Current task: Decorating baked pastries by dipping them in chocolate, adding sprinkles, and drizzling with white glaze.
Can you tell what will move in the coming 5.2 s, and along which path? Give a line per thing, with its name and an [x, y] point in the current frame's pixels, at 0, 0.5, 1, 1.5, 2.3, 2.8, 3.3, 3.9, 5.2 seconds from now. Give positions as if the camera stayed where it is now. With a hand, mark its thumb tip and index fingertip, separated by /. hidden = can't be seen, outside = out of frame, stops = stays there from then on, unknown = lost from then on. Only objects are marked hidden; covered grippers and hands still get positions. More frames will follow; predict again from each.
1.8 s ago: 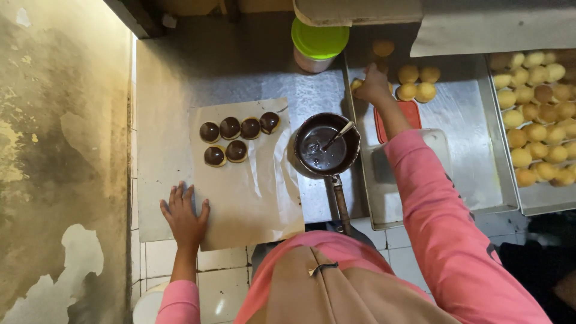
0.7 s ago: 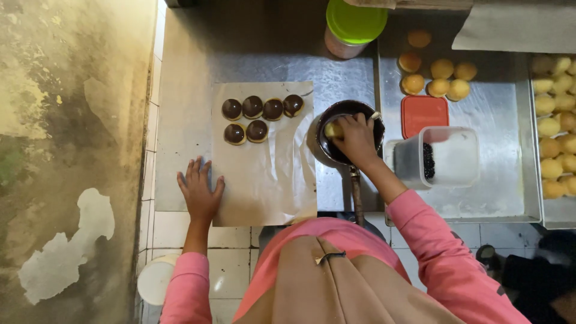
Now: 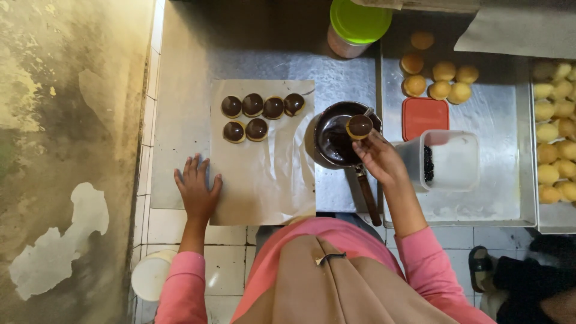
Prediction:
small round pastry: [359, 127] [285, 137] [277, 133] stops
small round pastry: [414, 86] [414, 86] [414, 86] [414, 86] [399, 93] [332, 137] [337, 133] [353, 131] [297, 129]
right hand: [372, 132]/[367, 127] [293, 146]/[292, 138] [284, 158]/[289, 144] [416, 71]/[414, 68] [420, 84]/[391, 83] [335, 150]/[335, 128] [336, 144]/[343, 130] [362, 142]/[355, 131] [296, 156]/[304, 144]

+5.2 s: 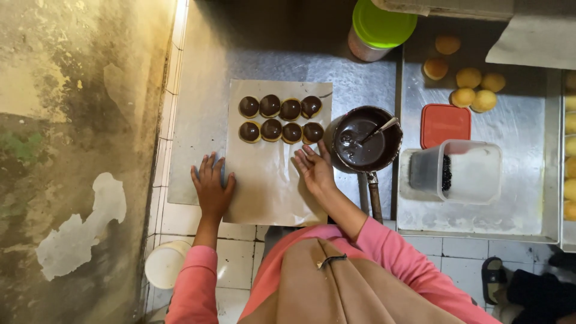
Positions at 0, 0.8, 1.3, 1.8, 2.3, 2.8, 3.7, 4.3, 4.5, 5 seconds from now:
small round pastry: [436, 68] [433, 72] [436, 56] [373, 121] [354, 130] [360, 134] [362, 131] [255, 157] [254, 149] [254, 149]
right hand: [311, 154]/[319, 142] [435, 60]/[438, 57] [421, 63]/[432, 60] [370, 132]/[370, 108] [357, 140]/[357, 130] [365, 142]/[366, 136] [369, 140]/[368, 129] [275, 156]/[275, 151] [277, 167]/[276, 157] [266, 166]/[268, 159]

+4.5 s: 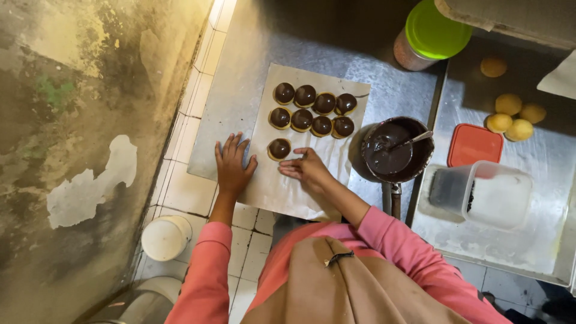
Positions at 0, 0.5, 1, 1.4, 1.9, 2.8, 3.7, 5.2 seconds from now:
small round pastry: [499, 122] [499, 122] [499, 122] [492, 121] [466, 131] [392, 153] [413, 143] [300, 143]
right hand: [294, 162]/[295, 152] [284, 159]/[288, 153] [478, 106]/[478, 104] [476, 121]/[483, 120] [451, 131]/[428, 126] [383, 161]/[384, 147] [412, 155]/[406, 146] [488, 116]/[487, 110]

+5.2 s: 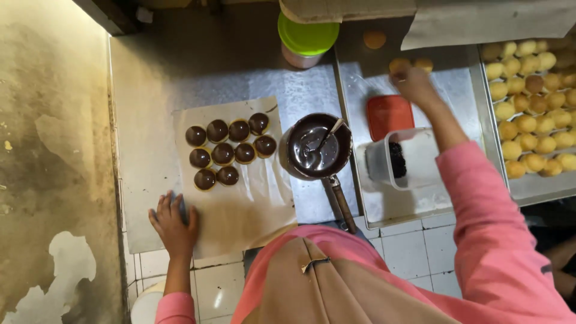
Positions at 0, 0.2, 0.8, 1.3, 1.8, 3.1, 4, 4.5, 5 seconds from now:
small round pastry: hidden [417, 92] [415, 83] [306, 149] [308, 149] [259, 170] [252, 166] stops
right hand: [396, 84]/[393, 78] [418, 82]/[428, 78] [430, 77]/[403, 79] [308, 155]/[310, 137] [308, 158]/[310, 143] [271, 173]/[271, 170] [288, 174]/[281, 168] [401, 65]/[404, 62] [387, 85]/[397, 73]

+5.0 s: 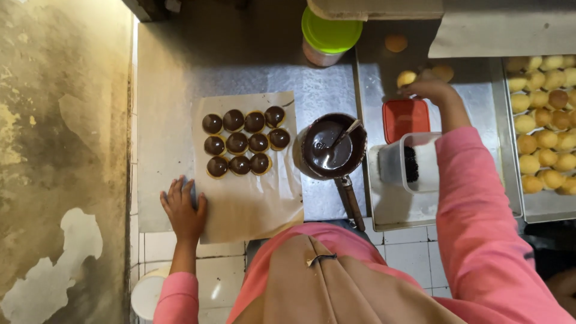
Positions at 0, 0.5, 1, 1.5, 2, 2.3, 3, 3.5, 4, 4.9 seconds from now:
small round pastry: [407, 80] [351, 129] [315, 149] [318, 146] [339, 140] [333, 146] [284, 158] [277, 158] stops
small round pastry: [441, 73] [441, 73] [441, 73] [441, 73] [441, 73] [441, 73] [441, 73] [441, 73] [441, 73] [430, 86]
left hand: [202, 194]/[191, 181] [200, 192]/[189, 180] [200, 192]/[190, 179] [199, 192]/[190, 179] [199, 191]/[189, 178] [199, 191]/[189, 178] [200, 191]/[190, 178] [200, 192]/[190, 179] [202, 195]/[191, 183] [201, 176]/[196, 175]
right hand: [399, 91]/[410, 80] [360, 124]/[348, 111] [324, 155]/[318, 137] [326, 150]/[325, 143] [350, 143]/[347, 140] [341, 156]/[339, 150] [289, 171]/[293, 166] [295, 185]/[289, 172] [430, 86]/[423, 83] [433, 89]/[425, 84]

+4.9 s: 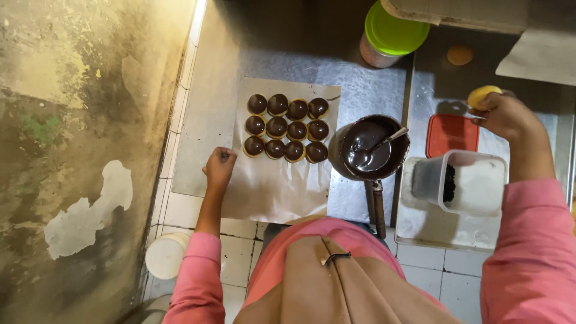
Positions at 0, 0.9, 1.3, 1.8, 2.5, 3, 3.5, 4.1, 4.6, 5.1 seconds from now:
small round pastry: [483, 97] [353, 148] [352, 149] [365, 141] [270, 168] [252, 161] stops
small round pastry: [460, 56] [460, 56] [460, 56] [460, 56] [460, 56] [460, 56] [460, 56] [450, 58] [432, 54] [366, 141]
left hand: [235, 153]/[230, 152] [224, 126]/[223, 128] [227, 128]/[225, 129] [228, 127]/[222, 126] [198, 156]/[192, 146] [199, 159]/[194, 148] [202, 163]/[197, 153] stops
right hand: [485, 102]/[477, 96] [354, 157]/[353, 138] [356, 157]/[353, 145] [374, 142]/[373, 139] [289, 170]/[283, 164] [267, 168]/[266, 163] [324, 132]/[315, 126] [454, 52]/[457, 55] [445, 44]/[430, 49] [367, 155]/[368, 131]

